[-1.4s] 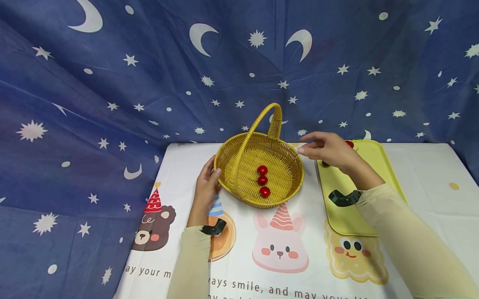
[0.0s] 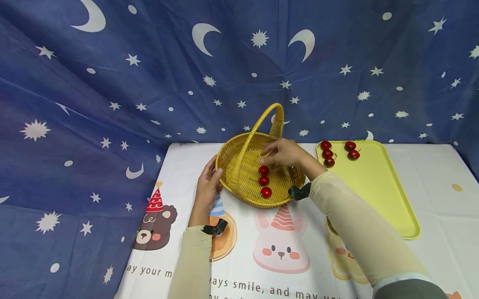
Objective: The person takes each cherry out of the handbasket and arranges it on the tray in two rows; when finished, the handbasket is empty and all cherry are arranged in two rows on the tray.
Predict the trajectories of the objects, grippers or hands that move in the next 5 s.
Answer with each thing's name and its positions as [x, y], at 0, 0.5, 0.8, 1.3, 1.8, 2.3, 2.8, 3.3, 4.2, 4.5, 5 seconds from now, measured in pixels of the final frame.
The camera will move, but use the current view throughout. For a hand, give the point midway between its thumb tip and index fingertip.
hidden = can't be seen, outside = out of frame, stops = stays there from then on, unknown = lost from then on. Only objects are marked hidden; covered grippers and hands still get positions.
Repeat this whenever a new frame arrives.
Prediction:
red cherry: [264, 170] [264, 170] [263, 171] [264, 171] [264, 170] [262, 167] [264, 159] [277, 152] [321, 151] [334, 153] [347, 154]
right hand: [260, 159] [257, 164] [258, 166] [259, 167] [261, 169] [260, 167] [261, 160] [272, 152] [315, 153] [329, 153] [345, 153]

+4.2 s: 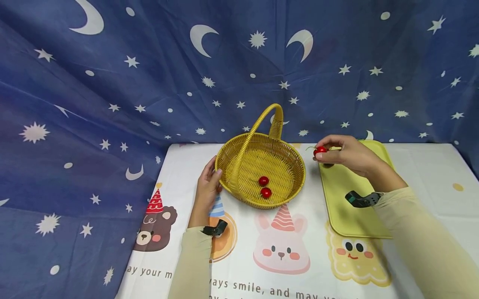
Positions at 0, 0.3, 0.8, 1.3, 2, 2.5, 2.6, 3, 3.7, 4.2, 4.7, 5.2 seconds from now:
red cherry: [320, 151] [333, 153] [347, 154] [355, 161] [360, 166] [358, 166] [358, 165] stops
right hand: [314, 153] [329, 153] [345, 153] [353, 160] [357, 165] stops

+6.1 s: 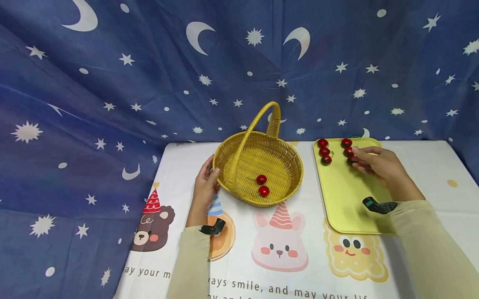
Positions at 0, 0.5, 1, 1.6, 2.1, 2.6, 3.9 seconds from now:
right hand: [351, 151] [322, 149] [289, 152] [265, 162] [257, 172] [257, 176] [258, 178]

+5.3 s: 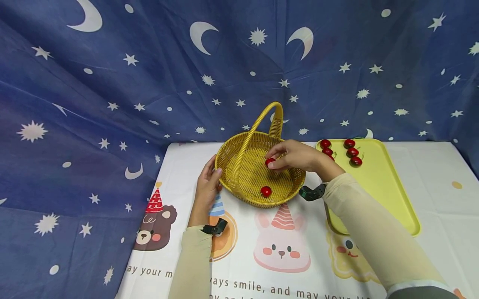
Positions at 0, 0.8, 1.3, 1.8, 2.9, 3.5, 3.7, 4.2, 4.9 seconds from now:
red cherry: [270, 163] [291, 159] [309, 154] [326, 159] [339, 171] [335, 172] [333, 171] stops
right hand: [267, 163] [285, 161] [304, 154] [323, 158] [332, 171] stops

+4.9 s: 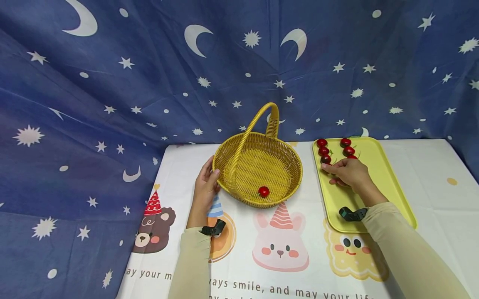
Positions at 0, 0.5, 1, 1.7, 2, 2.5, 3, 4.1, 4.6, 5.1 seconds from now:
right hand: [326, 169] [327, 170] [327, 170] [325, 166] [320, 161] [301, 154] [270, 162] [258, 188] [261, 191] [262, 191]

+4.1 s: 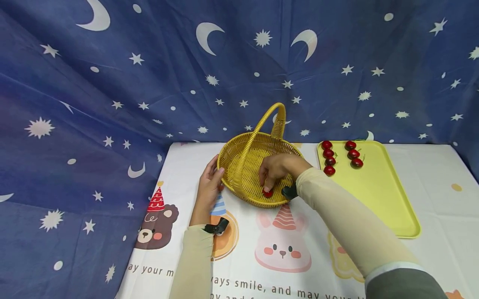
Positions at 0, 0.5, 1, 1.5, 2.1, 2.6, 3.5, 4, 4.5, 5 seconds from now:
red cherry: [267, 193] [267, 192] [268, 192] [270, 188] [282, 168] [307, 155] [358, 159] [365, 167] [367, 172] [363, 172]
right hand: [263, 188] [265, 191] [267, 191] [269, 186] [279, 169] [305, 154] [353, 158] [362, 165] stops

